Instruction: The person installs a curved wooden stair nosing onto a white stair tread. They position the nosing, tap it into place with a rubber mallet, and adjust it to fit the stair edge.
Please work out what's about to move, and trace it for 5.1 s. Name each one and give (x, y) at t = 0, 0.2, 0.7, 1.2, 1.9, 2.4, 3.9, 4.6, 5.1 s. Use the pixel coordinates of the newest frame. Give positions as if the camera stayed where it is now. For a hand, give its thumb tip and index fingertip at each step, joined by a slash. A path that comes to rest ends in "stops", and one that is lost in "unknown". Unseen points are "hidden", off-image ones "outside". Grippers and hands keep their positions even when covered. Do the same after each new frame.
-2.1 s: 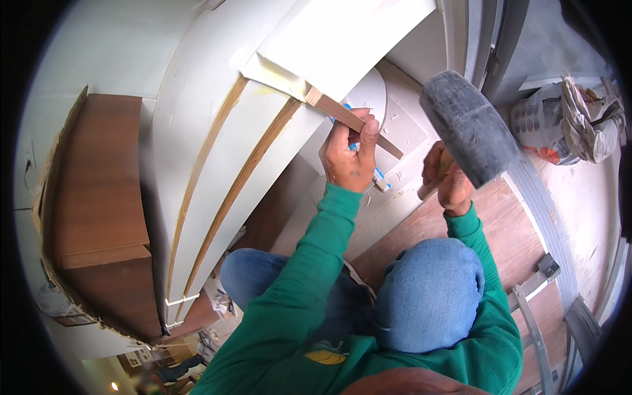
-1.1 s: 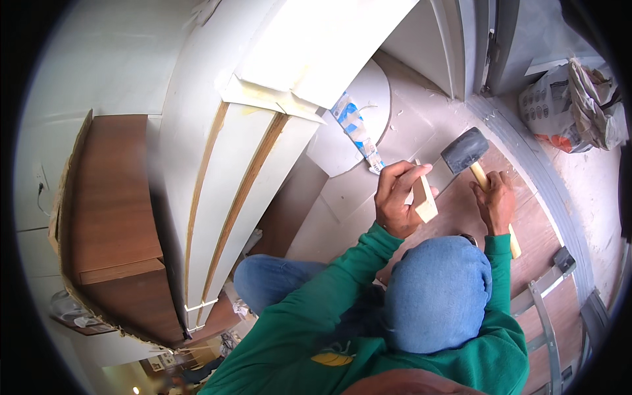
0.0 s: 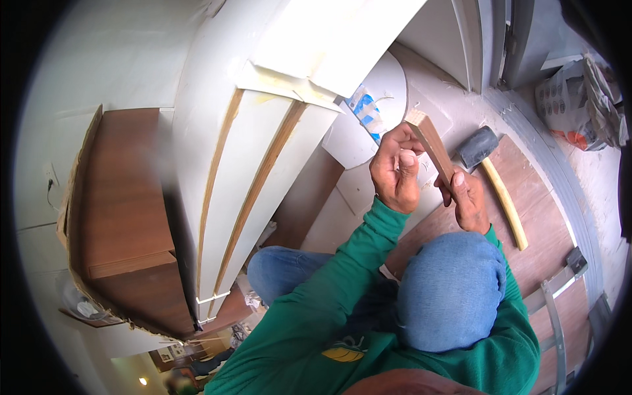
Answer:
brown wooden strip: (434, 150) (418, 133) (355, 95) (332, 92) (330, 93) (352, 111) (119, 59) (142, 54) (139, 53)
rubber mallet with wooden handle: (487, 163) (487, 163) (487, 163) (487, 163) (487, 163) hidden (482, 152) (483, 145) (415, 112)
left hand: (410, 157)/(412, 127) (414, 156)/(413, 123) (387, 125)/(372, 111) (364, 116)/(357, 108) (367, 114)/(370, 115) (454, 246)/(460, 216) (162, 24)/(171, 30) (190, 31)/(185, 33) (196, 32)/(188, 35)
right hand: (460, 170)/(439, 188) (449, 158)/(431, 175) (395, 123)/(387, 142) (379, 116)/(382, 133) (374, 116)/(378, 129) (431, 206)/(424, 170) (495, 179)/(507, 179) (487, 174)/(488, 178) (407, 153)/(391, 134)

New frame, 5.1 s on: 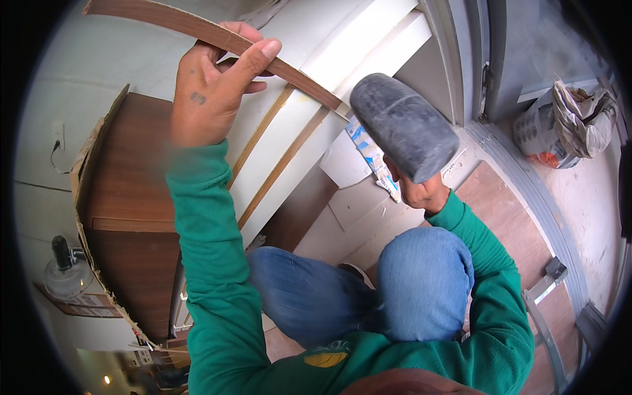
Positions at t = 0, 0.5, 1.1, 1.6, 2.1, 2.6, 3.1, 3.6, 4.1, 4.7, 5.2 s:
brown wooden strip: (225, 39) (227, 41) (236, 40) (198, 31) (188, 29) (219, 47) (212, 42) (207, 36) (208, 33) (210, 34) (219, 38)
rubber mallet with wooden handle: (405, 136) (374, 117) (393, 127) (465, 97) (469, 99) (458, 111) (442, 117) (380, 133) (370, 124) (365, 128) (383, 129)
left hand: (278, 41)/(259, 41) (280, 42)/(258, 37) (271, 36)/(254, 37) (246, 24)/(222, 14) (212, 6)/(196, 6) (222, 23)/(207, 21) (236, 29)/(216, 25) (239, 28)/(220, 24) (243, 26)/(226, 24) (241, 29)/(223, 29) (247, 29)/(232, 20)
right hand: (397, 161)/(385, 145) (378, 145)/(358, 130) (384, 151)/(370, 143) (461, 121)/(436, 126) (468, 114)/(442, 126) (457, 125)/(436, 138) (440, 133)/(422, 145) (380, 156)/(368, 143) (377, 148)/(357, 131) (371, 152)/(359, 116) (374, 160)/(362, 143)

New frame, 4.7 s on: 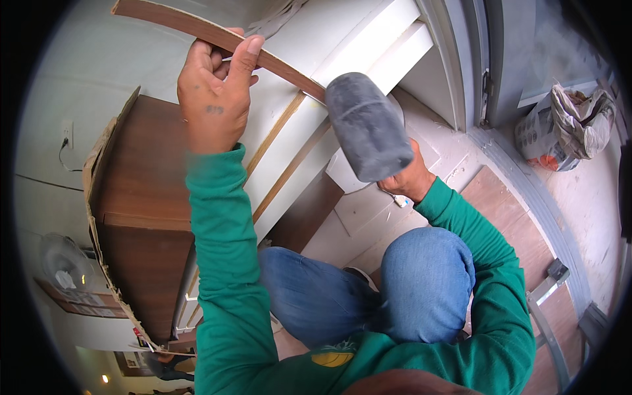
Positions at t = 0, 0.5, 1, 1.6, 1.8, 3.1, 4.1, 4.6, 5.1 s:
brown wooden strip: (227, 40) (237, 45) (241, 43) (247, 46) (243, 47) (421, 169) (406, 184) (415, 188) (407, 183)
rubber mallet with wooden handle: (371, 133) (389, 135) (373, 136) (373, 130) (380, 128) (477, 186) (455, 191) stops
left hand: (257, 37)/(239, 36) (264, 38)/(248, 28) (276, 40)/(257, 38) (277, 39)/(257, 37) (272, 43)/(255, 38) (399, 196)/(402, 175) (300, 308)/(311, 303) (292, 275)/(283, 274) (274, 263)/(265, 261)
right hand: (377, 156)/(365, 122) (380, 164)/(368, 147) (372, 163)/(366, 128) (372, 156)/(367, 129) (386, 158)/(377, 127) (478, 190)/(486, 180) (412, 175)/(405, 169) (411, 178)/(408, 176) (397, 176)/(400, 172)

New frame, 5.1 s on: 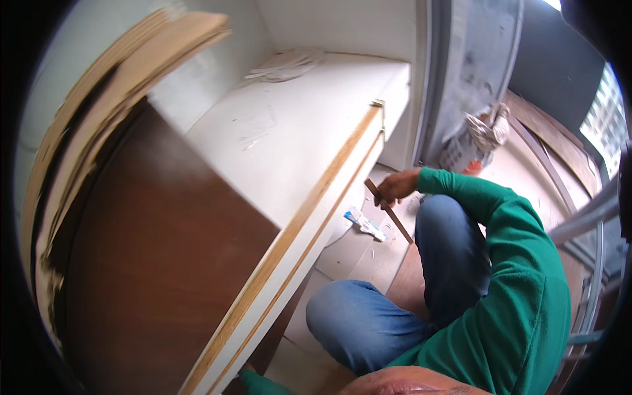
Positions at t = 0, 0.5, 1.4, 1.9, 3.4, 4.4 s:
brown wooden strip: (388, 210) (396, 197) (405, 202) (393, 177) (359, 35) (360, 38)
thin white laminate shim: hidden hidden (388, 222) (417, 172) (395, 92) (389, 93)
left hand: (238, 355)/(225, 355) (247, 355)/(238, 355) (386, 233)/(385, 228) (406, 203)/(404, 196) (380, 49)/(355, 41) (379, 52)/(357, 42)
right hand: (381, 205)/(377, 206) (392, 189)/(389, 189) (403, 189)/(395, 193) (427, 167)/(414, 165) (395, 82)/(409, 94) (388, 86)/(392, 95)

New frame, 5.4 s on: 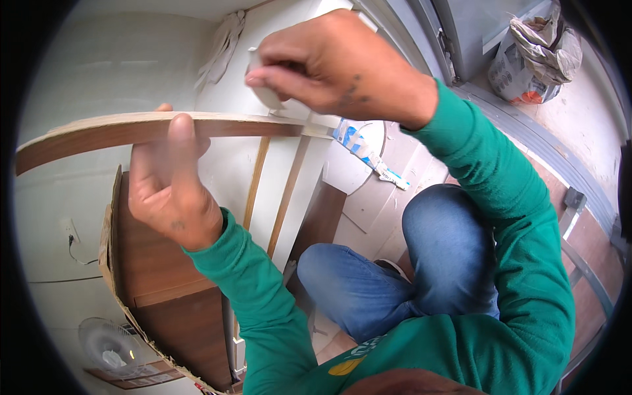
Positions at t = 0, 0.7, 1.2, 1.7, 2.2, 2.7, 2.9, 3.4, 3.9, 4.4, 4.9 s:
brown wooden strip: (163, 125) (151, 149) (150, 135) (164, 98) (166, 96) (160, 108) (164, 109) (178, 112) (184, 114) (190, 109) (196, 113)
thin white laminate shim: (265, 89) (245, 99) (245, 97) (254, 94) (258, 99) (256, 101) (248, 102) (253, 105) (247, 103) (246, 104) (260, 106)
left hand: (178, 116)/(166, 110) (155, 146)/(142, 131) (175, 121)/(160, 114) (188, 92)/(170, 91) (196, 91)/(171, 89) (192, 101)/(166, 99) (230, 104)/(195, 91) (255, 113)/(216, 94) (256, 112)/(212, 93) (265, 112)/(225, 92) (255, 111)/(221, 97)
right hand: (255, 85)/(281, 82) (267, 98)/(281, 95) (259, 94)/(274, 94) (261, 92)/(269, 93) (281, 100)/(272, 99) (290, 122)/(265, 103) (289, 122)/(261, 106) (304, 107)/(270, 95) (260, 89)/(259, 89) (261, 102)/(262, 102) (420, 92)/(417, 87)

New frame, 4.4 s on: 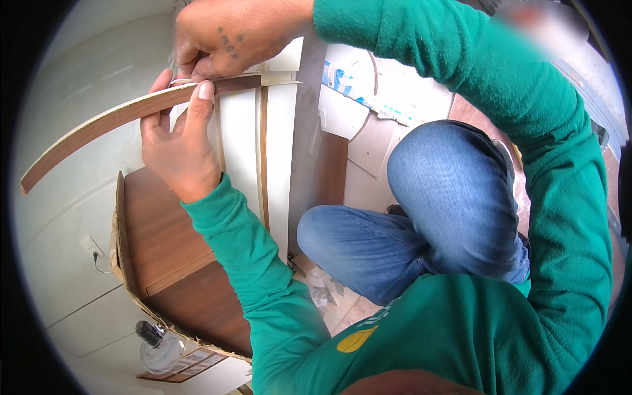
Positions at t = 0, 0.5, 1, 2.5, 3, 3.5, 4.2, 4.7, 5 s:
brown wooden strip: (138, 108) (145, 108) (140, 109) (136, 102) (142, 104) (133, 105) (134, 120) (191, 120) (208, 97)
rubber mallet with wooden handle: (477, 126) (477, 126) (474, 74) (301, 73) (309, 76) (306, 62) (344, 65) (286, 97) (277, 106)
thin white laminate shim: (190, 81) (206, 77) (205, 78) (193, 74) (195, 76) (188, 72) hidden hidden hidden
left hand: (207, 82)/(170, 78) (198, 84)/(169, 84) (197, 85)/(167, 85) (207, 80)/(176, 76) (209, 82)/(176, 76) (206, 82)/(174, 73) (62, 157)/(90, 103) (62, 121)/(101, 75) (70, 100)/(115, 65)
right hand: (201, 75)/(207, 73) (390, 16)/(388, 13) (473, 84)/(484, 71) (344, 82)/(313, 76) (346, 85)/(308, 73) (339, 80)/(310, 76) (359, 97)/(337, 84) (344, 70)/(349, 70) (336, 75)/(343, 71)

